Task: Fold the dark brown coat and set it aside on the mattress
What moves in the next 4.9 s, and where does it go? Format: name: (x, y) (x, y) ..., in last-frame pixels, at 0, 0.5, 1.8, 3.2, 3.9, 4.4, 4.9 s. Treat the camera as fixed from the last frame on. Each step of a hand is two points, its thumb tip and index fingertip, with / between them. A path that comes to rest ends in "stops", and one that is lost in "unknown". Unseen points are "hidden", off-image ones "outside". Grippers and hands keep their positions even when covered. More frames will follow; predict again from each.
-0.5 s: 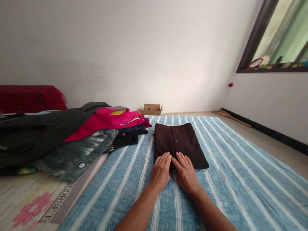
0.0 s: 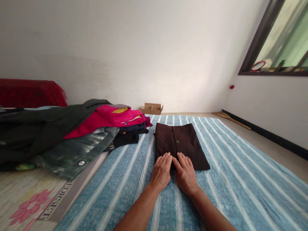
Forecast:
dark brown coat: (180, 145) (180, 145) (180, 145) (180, 145) (178, 139) (161, 162) (179, 150)
left hand: (165, 167)/(173, 156) (166, 166)/(173, 155) (161, 169)/(170, 154) (157, 158)/(154, 153) (164, 154)/(166, 155) unknown
right hand: (180, 168)/(173, 158) (179, 164)/(173, 155) (177, 162)/(173, 153) (180, 163)/(174, 154) (178, 144)/(173, 139) (153, 178)/(149, 165) (191, 163)/(194, 155)

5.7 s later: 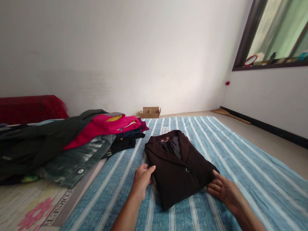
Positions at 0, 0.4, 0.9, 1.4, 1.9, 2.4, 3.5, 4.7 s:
dark brown coat: (177, 167) (177, 164) (174, 175) (174, 180) (176, 177) (170, 168) (169, 165) (169, 164)
left hand: (154, 164)/(151, 163) (160, 161)/(160, 161) (153, 167)/(152, 165) (150, 151)/(149, 149) (150, 148)/(148, 149) (149, 150)/(148, 151) (151, 149)/(149, 151) (150, 146)/(148, 149)
right hand: (212, 171)/(210, 174) (204, 165)/(205, 166) (204, 189)/(206, 190) (195, 157)/(196, 160) (194, 157)/(195, 160) (162, 141)/(163, 143) (159, 145)/(155, 145) (160, 141)/(159, 141)

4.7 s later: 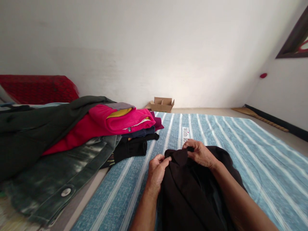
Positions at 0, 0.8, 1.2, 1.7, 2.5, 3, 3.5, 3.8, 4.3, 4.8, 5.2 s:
dark brown coat: (200, 194) (200, 194) (200, 196) (200, 194) (199, 196) (208, 199) (214, 198) (215, 199) (218, 203) (218, 206) (218, 207)
left hand: (171, 158)/(167, 161) (171, 158)/(170, 162) (169, 158)/(167, 162) (172, 156)/(168, 157) (165, 154)/(161, 152) (162, 146)/(159, 147) (221, 153)/(221, 155) (227, 156)/(224, 158) (245, 171)/(240, 172) (246, 167)/(240, 168) (239, 163)/(235, 163)
right hand: (187, 153)/(185, 153) (189, 155)/(182, 153) (185, 151)/(177, 146) (182, 149)/(181, 142) (200, 139)/(199, 135) (232, 162)/(230, 162) (229, 166)/(232, 169) (231, 164)/(235, 169) (240, 152)/(235, 161) (235, 158)/(244, 171) (234, 158)/(242, 171)

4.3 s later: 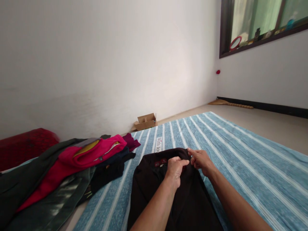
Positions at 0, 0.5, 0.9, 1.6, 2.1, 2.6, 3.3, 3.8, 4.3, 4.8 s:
dark brown coat: (173, 196) (173, 198) (174, 199) (174, 200) (177, 201) stops
left hand: (189, 162)/(185, 164) (187, 159)/(187, 160) (184, 157)/(185, 158) (177, 147)/(178, 152) (180, 149)/(177, 149) (179, 150)/(178, 149) (178, 148)/(177, 149) (179, 150)/(178, 149) (180, 150)/(178, 148) (182, 153)/(180, 156)
right hand: (188, 148)/(188, 156) (187, 153)/(192, 162) (187, 154)/(191, 162) (184, 154)/(188, 160) (184, 157)/(185, 157) (183, 161)/(184, 156) (182, 162)/(184, 154) stops

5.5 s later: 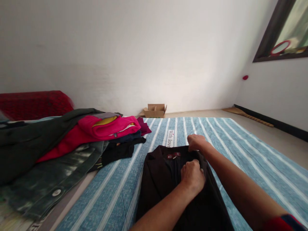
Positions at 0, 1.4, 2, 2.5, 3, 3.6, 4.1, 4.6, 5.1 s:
dark brown coat: (179, 192) (183, 202) (179, 192) (177, 190) (177, 191) (183, 200) stops
left hand: (201, 171)/(199, 169) (193, 185)/(189, 172) (193, 187)/(186, 172) (194, 188)/(187, 174) (194, 188)/(187, 174) (192, 187)/(187, 173) (189, 183)/(186, 169) (189, 161)/(189, 155) (191, 169)/(192, 164)
right hand: (191, 150)/(189, 145) (197, 145)/(193, 145) (168, 154)/(166, 150) (165, 154)/(167, 151) (166, 152)/(166, 149) (179, 136)/(178, 137) (198, 169)/(196, 167) (192, 189)/(189, 183) (195, 203)/(193, 188)

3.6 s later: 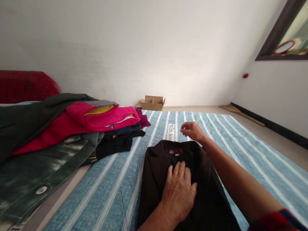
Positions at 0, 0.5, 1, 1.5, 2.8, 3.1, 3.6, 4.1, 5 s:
left hand: (196, 183)/(190, 169) (193, 180)/(189, 165) (191, 157)/(191, 150) (196, 165)/(196, 161) (201, 195)/(197, 189) (202, 195)/(197, 188) (201, 200)/(202, 191) outside outside
right hand: (182, 131)/(181, 132) (203, 166)/(201, 164) (196, 186)/(193, 180) (202, 201)/(198, 186) outside/(204, 217) outside/(204, 216) outside/(204, 218) outside/(206, 219) outside/(207, 223)

